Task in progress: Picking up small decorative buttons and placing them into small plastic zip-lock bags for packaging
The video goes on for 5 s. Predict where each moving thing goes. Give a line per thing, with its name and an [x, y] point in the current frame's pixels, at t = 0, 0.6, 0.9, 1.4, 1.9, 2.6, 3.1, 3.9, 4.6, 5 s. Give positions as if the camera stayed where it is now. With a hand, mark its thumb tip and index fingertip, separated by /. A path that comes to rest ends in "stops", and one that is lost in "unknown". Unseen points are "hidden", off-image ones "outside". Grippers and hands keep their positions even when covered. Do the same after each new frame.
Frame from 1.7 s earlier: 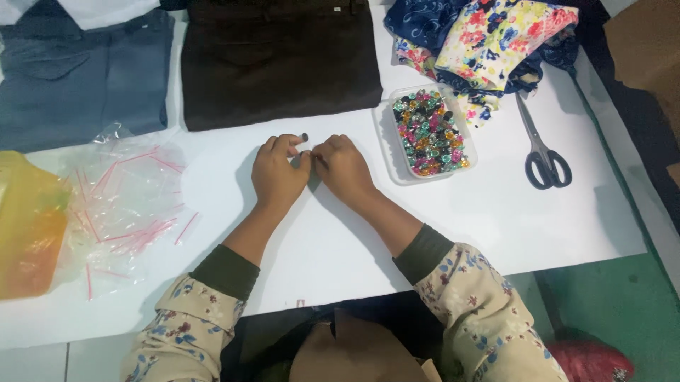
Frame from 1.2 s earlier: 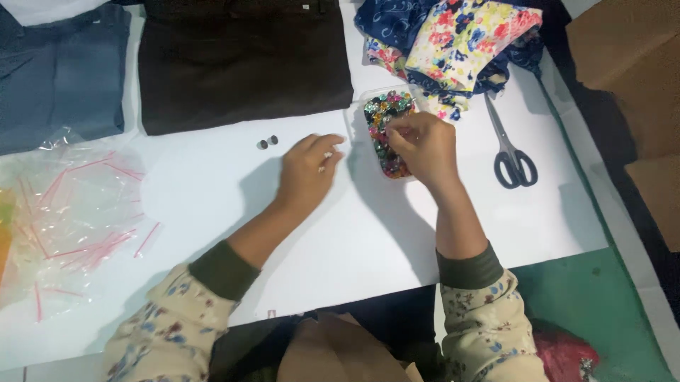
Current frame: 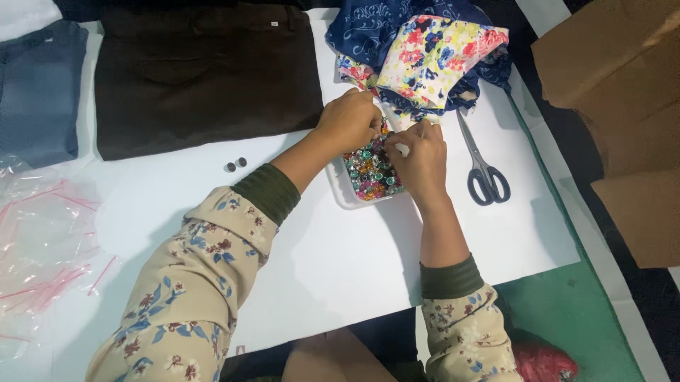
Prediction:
small black button: hidden [256, 148] [233, 179] stops
left hand: [375, 136]/[374, 133] [251, 152]/[245, 150] [227, 183]/[223, 180] [227, 185]/[226, 183] [209, 169]/[198, 166] [356, 167]/[363, 159] [382, 170]/[386, 164] [362, 156]/[362, 150] [364, 163]/[368, 157] [318, 180]/[320, 172]
right hand: [389, 149]/[389, 144] [362, 133]/[360, 137] [252, 170]/[252, 171] [244, 173]/[245, 172] [253, 185]/[252, 180] [405, 160]/[401, 154] [400, 169]/[396, 163] [395, 160]/[390, 152] [390, 161]/[390, 155] [374, 143]/[369, 144]

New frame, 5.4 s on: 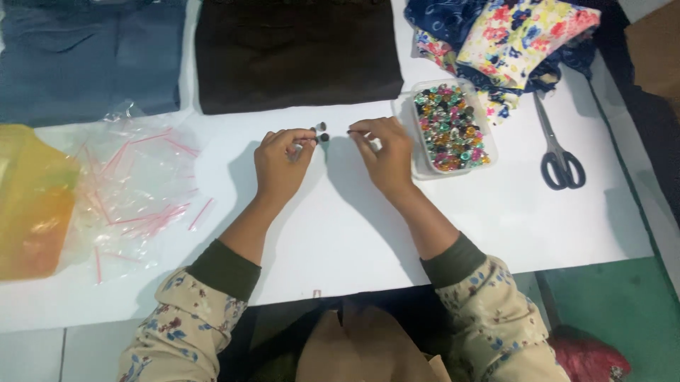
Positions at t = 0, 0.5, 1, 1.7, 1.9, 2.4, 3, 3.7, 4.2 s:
small black button: [350, 132] [325, 142] stops
left hand: [311, 144]/[313, 137] [309, 148]/[307, 138] [301, 147]/[292, 128] [352, 123]/[355, 110] [418, 143]/[427, 131] [433, 151]/[437, 142] [434, 151]/[438, 145] [437, 152]/[436, 146] [436, 153]/[430, 151]
right hand: [351, 132]/[349, 129] [329, 142]/[326, 138] [328, 142]/[326, 136] [487, 105]/[492, 102] [485, 118]/[491, 111] [452, 143]/[455, 135] [460, 142]/[460, 137] [452, 149]/[454, 139] [455, 143]/[457, 139]

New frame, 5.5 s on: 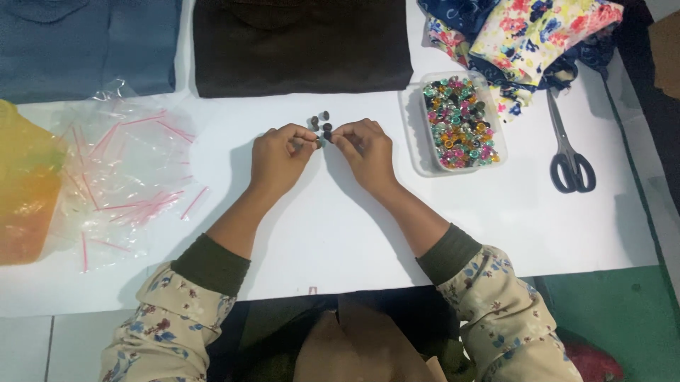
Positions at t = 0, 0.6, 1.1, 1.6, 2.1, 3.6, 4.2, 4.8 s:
small clear zip-lock bag: hidden hidden hidden hidden [175, 144] [277, 143] [270, 158] [268, 147]
left hand: [311, 146]/[312, 141] [311, 147]/[308, 137] [265, 130]/[259, 117] [138, 169]/[123, 140] [160, 176]/[145, 153] [286, 133]/[273, 132] [289, 160]/[278, 116] [287, 157]/[281, 119]
right hand: [336, 136]/[336, 135] [331, 137]/[331, 138] [338, 128]/[336, 127] [197, 160]/[190, 157] [193, 137]/[187, 131] [286, 129]/[279, 124] [286, 140]/[284, 139] [282, 147]/[283, 147]

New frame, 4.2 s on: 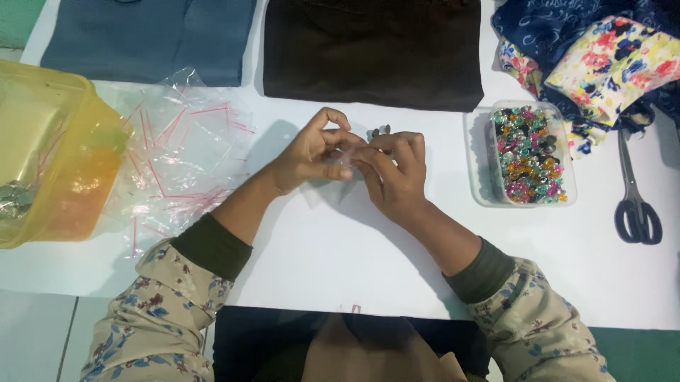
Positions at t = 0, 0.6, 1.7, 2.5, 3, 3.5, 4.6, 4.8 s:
small clear zip-lock bag: [335, 172] [333, 159] [336, 149] [343, 153] stops
left hand: [353, 176]/[347, 129] [349, 171]/[347, 131] [359, 163]/[357, 130] [366, 172]/[366, 136] stops
right hand: [354, 156]/[353, 155] [351, 163]/[351, 163] [385, 158]/[388, 153] [377, 145]/[375, 142] [393, 154]/[401, 147] [383, 143]/[385, 137] [378, 152]/[373, 148] [376, 154]/[374, 153]

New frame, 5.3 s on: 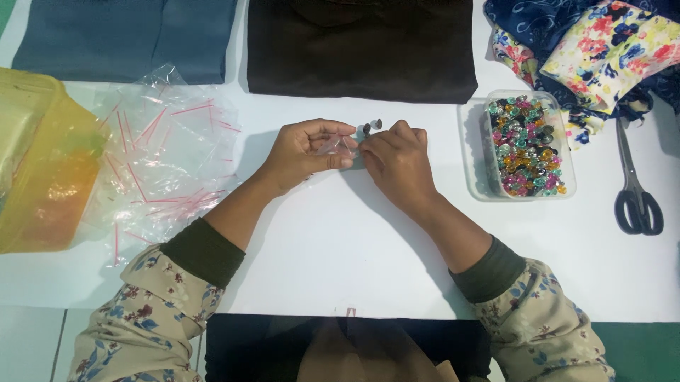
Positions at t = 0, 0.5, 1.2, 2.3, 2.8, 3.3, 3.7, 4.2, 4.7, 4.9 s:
left hand: [351, 166]/[352, 132] [352, 163]/[351, 128] [355, 167]/[355, 129] [354, 165]/[355, 126] [354, 164]/[354, 126] [353, 157]/[350, 115] stops
right hand: [366, 153]/[363, 152] [359, 146]/[359, 141] [384, 144]/[380, 132] [385, 124]/[382, 113] [384, 140]/[383, 131] [373, 126]/[373, 124] [371, 130]/[370, 124] [368, 141]/[363, 134] [369, 129]/[370, 123] [366, 126]/[368, 118]

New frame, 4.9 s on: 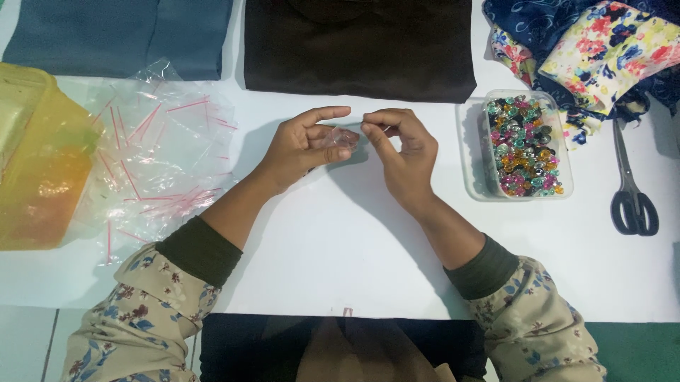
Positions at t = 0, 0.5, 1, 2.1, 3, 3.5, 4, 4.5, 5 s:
small clear zip-lock bag: [331, 145] [330, 143] [331, 145] [332, 145] [330, 144] [331, 143] [325, 147] [355, 158] [363, 148]
left hand: [350, 157]/[348, 112] [350, 156]/[349, 111] [349, 157]/[349, 111] [350, 154]/[349, 111] [350, 154]/[348, 109] [348, 151]/[345, 105] [341, 138]/[342, 101] [365, 164]/[378, 153] [355, 163]/[364, 147]
right hand: [364, 125]/[367, 116] [369, 122]/[359, 116] [369, 136]/[362, 135] [373, 129]/[355, 121] [382, 133]/[373, 127] [357, 138]/[347, 129] [343, 153]/[342, 147] [358, 137]/[360, 131] [370, 126]/[378, 108]

